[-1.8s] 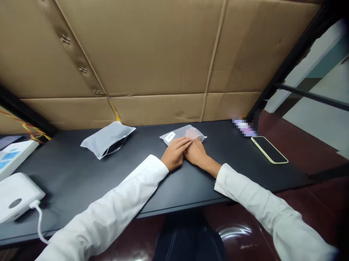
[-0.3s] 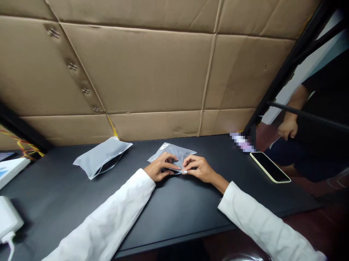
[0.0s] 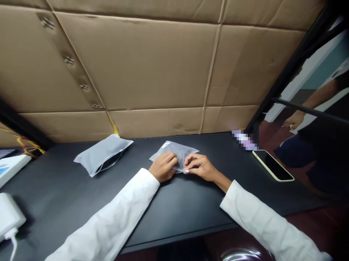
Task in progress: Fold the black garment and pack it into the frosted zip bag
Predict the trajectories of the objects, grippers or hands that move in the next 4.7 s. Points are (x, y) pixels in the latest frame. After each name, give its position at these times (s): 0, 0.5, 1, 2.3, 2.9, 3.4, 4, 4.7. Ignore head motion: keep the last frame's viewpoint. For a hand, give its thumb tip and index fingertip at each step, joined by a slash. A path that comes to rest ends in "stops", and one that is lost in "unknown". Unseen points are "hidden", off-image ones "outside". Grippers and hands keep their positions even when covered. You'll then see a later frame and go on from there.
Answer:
frosted zip bag with white label: (176, 154) (173, 153) (181, 149) (181, 145) (181, 146) (182, 145) (182, 144) (179, 146)
left hand: (175, 165)/(178, 164) (182, 170)/(185, 167) (173, 156)/(171, 158) (158, 154)/(157, 147) (171, 161)/(168, 163) (175, 161)/(172, 168) (163, 153)/(164, 155) (170, 154)/(170, 155)
right hand: (185, 172)/(184, 172) (185, 166)/(183, 169) (192, 155)/(193, 154) (205, 150)/(203, 144) (189, 159)/(186, 154) (179, 160)/(183, 165) (205, 146)/(206, 151) (183, 154)/(178, 146)

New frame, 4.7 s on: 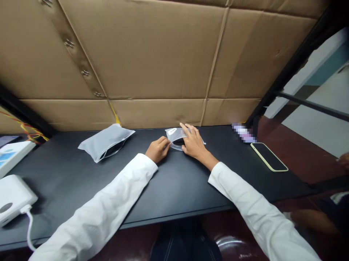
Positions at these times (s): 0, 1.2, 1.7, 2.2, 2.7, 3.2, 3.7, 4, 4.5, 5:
black garment: (178, 143) (194, 134) (186, 157) (177, 166) (177, 168) (174, 156) (176, 153) (176, 153) (178, 170) (180, 171)
left hand: (171, 143)/(171, 145) (167, 140)/(167, 142) (173, 145)/(176, 138) (166, 150)/(172, 150) (162, 175)/(164, 172) (149, 142)/(151, 139) (155, 160)/(162, 154) (150, 161)/(161, 153) (153, 142)/(150, 142) (153, 157)/(154, 155)
right hand: (183, 145)/(179, 136) (202, 129)/(199, 129) (190, 147)/(185, 137) (200, 145)/(191, 142) (196, 151)/(190, 146) (207, 154)/(201, 148) (205, 152)/(203, 152) (205, 153)/(204, 152) (205, 149)/(205, 150) (209, 152)/(203, 149)

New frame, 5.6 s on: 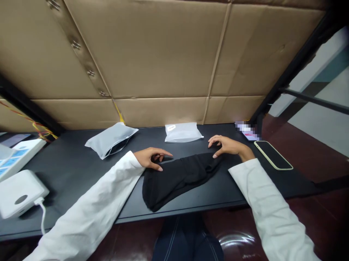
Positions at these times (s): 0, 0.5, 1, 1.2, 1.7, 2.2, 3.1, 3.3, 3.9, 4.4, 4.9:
frosted zip bag with white label: (183, 132) (183, 132) (183, 132) (183, 132) (183, 132) (183, 132) (191, 134) (190, 131) (189, 132) (185, 131) (184, 134)
black garment: (180, 178) (195, 185) (202, 183) (196, 178) (193, 167) (191, 172) (181, 160) (183, 156) (183, 155) (187, 144) (184, 140)
left hand: (162, 171)/(172, 157) (173, 185)/(184, 180) (188, 202)/(203, 186) (185, 184)/(194, 170) (186, 170)/(186, 169) (182, 150)/(180, 149) (179, 141)/(184, 134) (178, 140)/(182, 136) (179, 142)/(184, 133) (177, 144)/(192, 133) (178, 140)/(183, 136)
right hand: (213, 157)/(209, 148) (210, 150)/(214, 146) (201, 146)/(203, 141) (196, 155)/(194, 155) (191, 150)/(186, 157) (193, 174)/(186, 161) (186, 157)/(176, 153) (186, 153)/(177, 147) (188, 150)/(178, 150) (194, 138)/(189, 135) (187, 141)/(187, 133)

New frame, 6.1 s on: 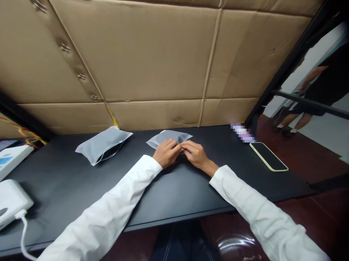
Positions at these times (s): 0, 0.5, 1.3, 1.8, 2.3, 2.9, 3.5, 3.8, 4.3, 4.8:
frosted zip bag with white label: (170, 138) (171, 137) (183, 138) (185, 134) (183, 137) stops
left hand: (182, 149)/(181, 149) (180, 146)/(180, 147) (179, 148)/(180, 144) (161, 139)/(166, 140) (168, 146)/(166, 143) (156, 140)/(155, 136) (166, 153)/(179, 144) (166, 151)/(178, 143) (166, 148)/(170, 148) (166, 148)/(171, 148)
right hand: (183, 148)/(178, 149) (184, 145)/(180, 146) (193, 143)/(194, 144) (204, 135)/(204, 135) (203, 140)/(203, 132) (204, 140)/(204, 133) (200, 143)/(197, 144) (199, 146)/(194, 145) (216, 137)/(213, 133) (242, 138)/(238, 130)

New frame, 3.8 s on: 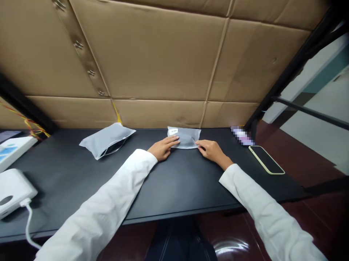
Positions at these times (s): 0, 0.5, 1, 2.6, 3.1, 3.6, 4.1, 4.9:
black garment: hidden hidden hidden hidden hidden hidden (184, 140) (181, 147)
left hand: (168, 149)/(180, 143) (168, 146)/(172, 147) (168, 146)/(173, 147) (172, 147)/(173, 149) (177, 149)/(177, 153) (170, 141)/(169, 145) (174, 147)/(176, 143) (174, 148)/(179, 141)
right hand: (200, 147)/(195, 145) (217, 138)/(214, 135) (242, 142)/(239, 133) unknown

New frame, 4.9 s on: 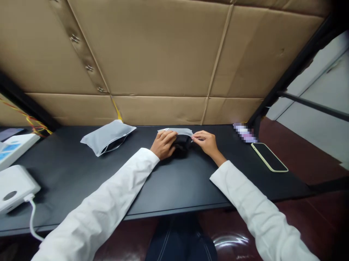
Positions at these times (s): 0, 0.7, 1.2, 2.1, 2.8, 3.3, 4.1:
frosted zip bag with white label: (179, 133) (187, 131) stops
black garment: (182, 144) (191, 158) (186, 150) (179, 163) (180, 159) stops
left hand: (174, 144)/(179, 138) (182, 155)/(190, 154) (179, 144)/(178, 138) (161, 137)/(159, 152) (154, 155)/(157, 147) (161, 158)/(157, 157) (156, 151)/(152, 151)
right hand: (192, 138)/(191, 138) (202, 133)/(202, 133) (193, 139)/(193, 139) (193, 156)/(193, 153) (207, 156)/(206, 150) (211, 149)/(211, 143) (199, 143)/(198, 140)

